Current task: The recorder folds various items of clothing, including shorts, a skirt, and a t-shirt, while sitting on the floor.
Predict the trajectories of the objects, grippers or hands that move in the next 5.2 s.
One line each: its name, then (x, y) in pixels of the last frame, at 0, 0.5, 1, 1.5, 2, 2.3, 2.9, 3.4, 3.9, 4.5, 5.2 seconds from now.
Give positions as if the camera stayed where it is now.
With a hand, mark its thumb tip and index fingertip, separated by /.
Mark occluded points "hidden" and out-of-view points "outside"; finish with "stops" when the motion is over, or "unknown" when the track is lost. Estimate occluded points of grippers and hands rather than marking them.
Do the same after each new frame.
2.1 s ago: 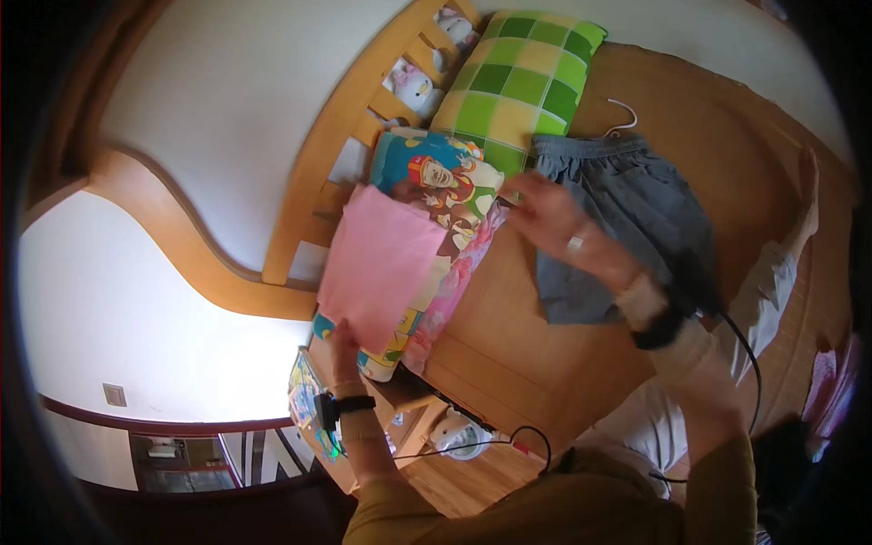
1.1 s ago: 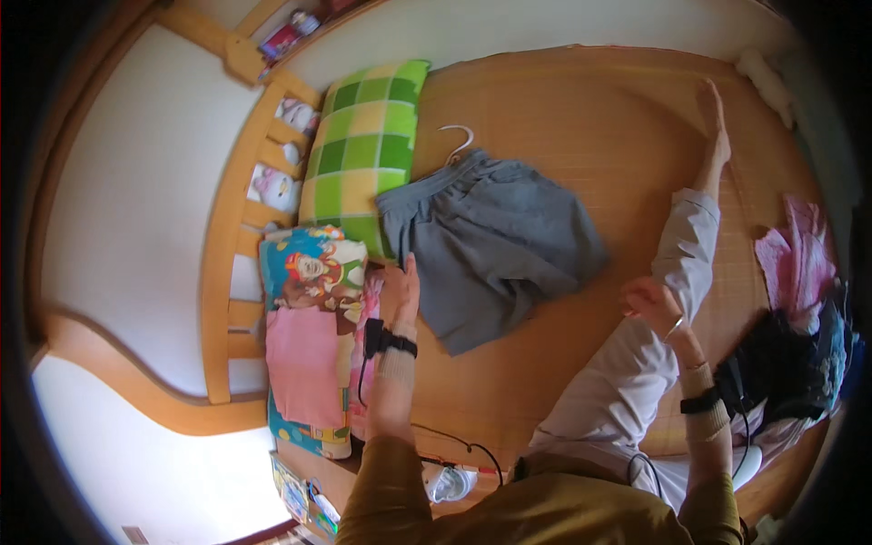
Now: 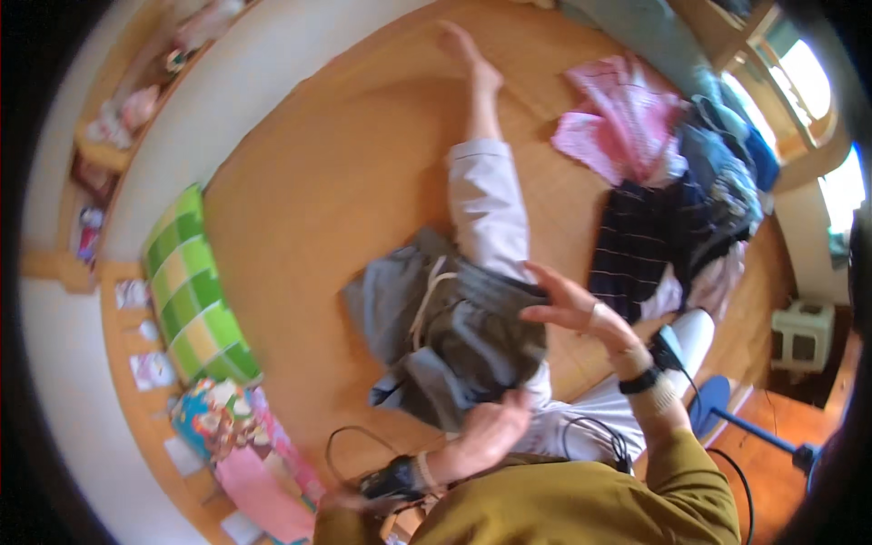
gray drawstring shorts: (447, 327) (397, 295) (251, 173) (357, 248) (355, 246) (357, 248) (358, 251) stops
left hand: (516, 413)/(516, 398) (309, 332)/(307, 325) (175, 340)/(164, 321) (331, 374)/(328, 368) (319, 352)/(321, 356) (321, 343)/(322, 345) (329, 354)/(328, 357) (311, 366)/(310, 368) (333, 385)/(330, 387) (374, 351)/(361, 339) (414, 325)/(418, 327)
right hand: (524, 313)/(522, 262) (447, 174)/(439, 167) (361, 104)/(355, 86) (452, 236)/(454, 215) (453, 255)/(462, 226) (455, 253)/(461, 224) (457, 250)/(459, 241) (450, 231)/(448, 226) (458, 242)/(458, 225) (422, 317)/(413, 307) (492, 285)/(495, 286)

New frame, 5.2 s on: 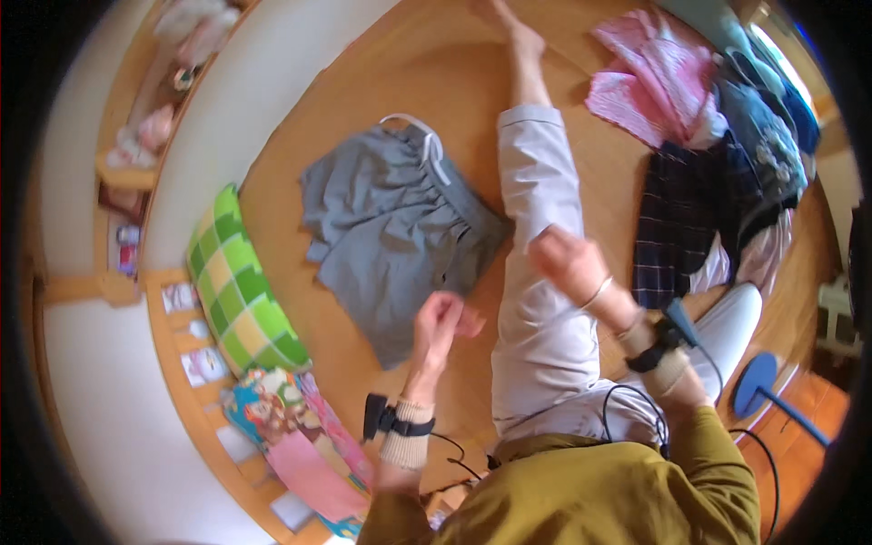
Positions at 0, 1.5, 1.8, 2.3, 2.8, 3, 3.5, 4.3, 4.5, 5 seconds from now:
gray drawstring shorts: (395, 232) (395, 232) (395, 232) (395, 232) (389, 239) (392, 222) (418, 87) (758, 281) (724, 219) outside
left hand: (459, 301)/(463, 303) (442, 303)/(430, 305) (433, 300)/(420, 301) (425, 273)/(423, 277) (383, 330)/(374, 332) (397, 317)/(386, 311) (191, 96)/(208, 66) (690, 118)/(675, 111) (586, 54)/(576, 51) outside
right hand: (537, 257)/(540, 257) (496, 485)/(495, 486) (488, 482)/(485, 484) (685, 459)/(688, 459) (473, 168)/(474, 156) (479, 222)/(482, 203) (661, 132)/(639, 113) unknown

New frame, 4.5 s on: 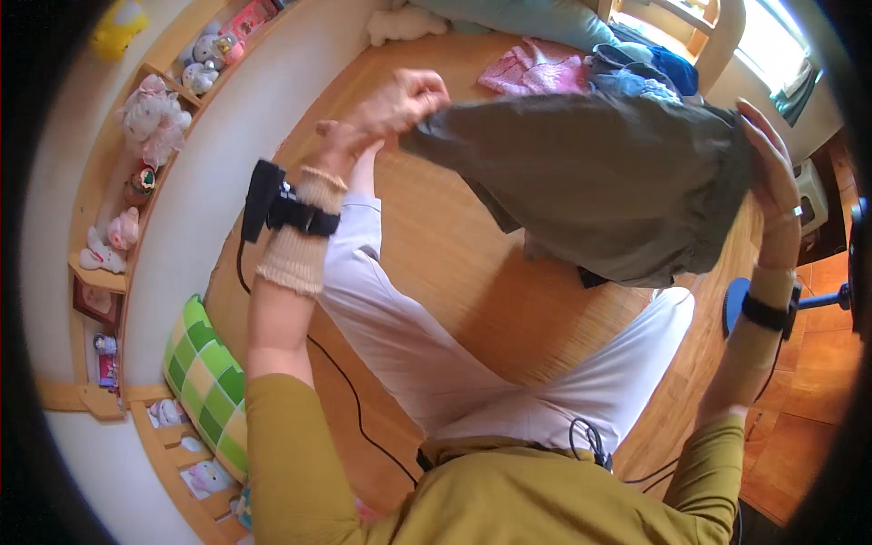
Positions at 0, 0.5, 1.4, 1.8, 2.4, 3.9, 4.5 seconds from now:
gray drawstring shorts: (599, 177) (355, 60) (473, 197) (483, 209) (479, 214) (480, 216) (468, 188)
left hand: (450, 104)/(444, 105) (228, 89)/(236, 73) (434, 337)/(439, 336) (474, 298)/(469, 300) (401, 217)/(395, 217) (475, 361)/(478, 356) (372, 170)/(371, 164)
right hand: (751, 121)/(734, 100) (623, 12)/(612, 1) (584, 234)/(583, 221) (591, 212)/(593, 206) (534, 140)/(531, 136) (597, 240)/(586, 230) (525, 131)/(524, 124)

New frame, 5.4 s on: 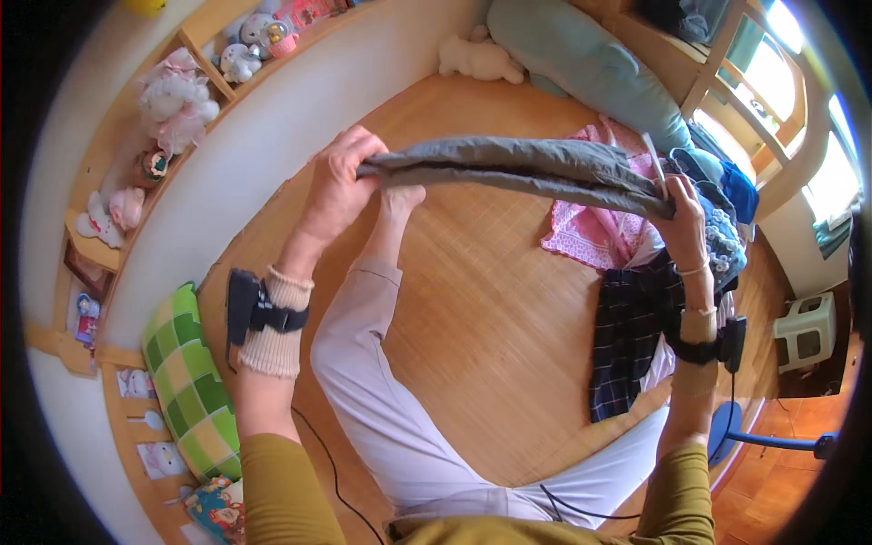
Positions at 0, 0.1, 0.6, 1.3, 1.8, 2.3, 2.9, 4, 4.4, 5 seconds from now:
gray drawstring shorts: (518, 166) (520, 182) (502, 308) (498, 313) (491, 313) (522, 321) (548, 313) (549, 328) stops
left hand: (387, 177)/(385, 168) (382, 202)/(383, 197) (427, 326)/(424, 319) (450, 296)/(423, 270) (419, 315)/(406, 309) (490, 310)/(489, 285) (551, 358)/(539, 336) (552, 325)/(557, 302) (517, 266)/(504, 252) (497, 284)/(496, 277)
right hand: (647, 214)/(660, 193) (650, 231)/(659, 208) (582, 343)/(580, 327) (540, 309)/(551, 280) (474, 359)/(479, 332) (505, 302)/(499, 292) (590, 362)/(562, 346) (562, 374)/(570, 372) (586, 378)/(607, 369) (571, 245)/(572, 239)

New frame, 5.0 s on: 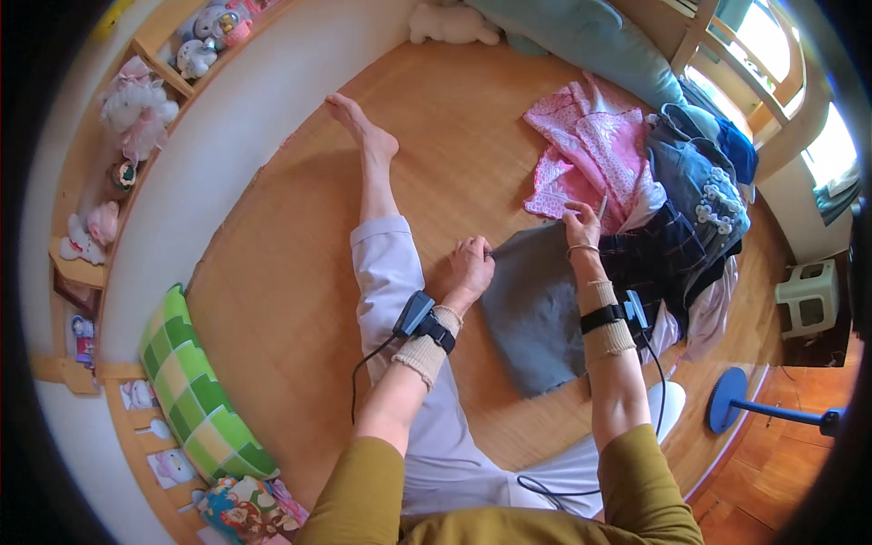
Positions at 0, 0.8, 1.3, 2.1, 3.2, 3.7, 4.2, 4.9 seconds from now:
gray drawstring shorts: (542, 302) (543, 302) (543, 295) (525, 298) (517, 296) (523, 291) stops
left hand: (487, 255)/(485, 248) (511, 264)/(507, 232) (480, 284)/(493, 265) (476, 226)/(472, 224) (461, 248)/(452, 246) (472, 281)/(460, 281) (482, 305)/(477, 311) (525, 343)/(528, 324)
right hand: (564, 211)/(564, 203) (558, 339)/(576, 309) (532, 367)/(538, 349) (603, 274)/(608, 265) (542, 294)/(559, 265) (514, 335)/(527, 306) (558, 335)/(568, 318) (561, 351)/(563, 342)

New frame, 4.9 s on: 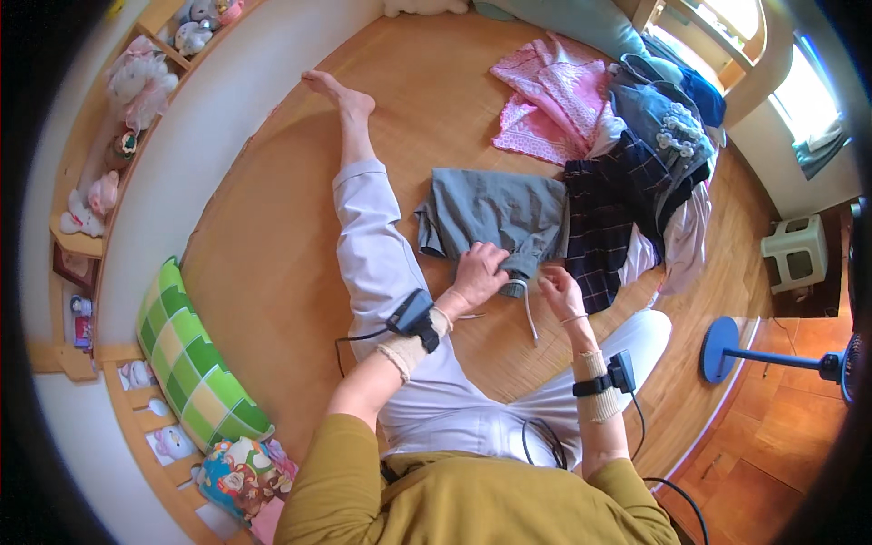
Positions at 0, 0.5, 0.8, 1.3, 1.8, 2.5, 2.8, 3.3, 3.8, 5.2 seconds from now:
gray drawstring shorts: (497, 221) (502, 228) (500, 227) (497, 226) (496, 228) (500, 233) (488, 233) (496, 231) (509, 234) (283, 370)
left hand: (503, 272)/(504, 253) (467, 210)/(475, 206) (465, 215)/(473, 215) (470, 216)/(478, 210) (467, 218)/(475, 213) (515, 302)/(516, 273) (503, 259)/(487, 220) (444, 205)/(434, 180) (463, 213)/(459, 200) (244, 426)/(240, 414)
right hand: (539, 280)/(542, 272) (523, 284)/(528, 275) (513, 281)/(519, 274) (474, 280)/(481, 280) (543, 259)/(541, 254) (576, 236)/(574, 226) (538, 232)/(553, 208) (547, 223)/(557, 193) (557, 197)/(557, 179) (282, 311)/(280, 291)

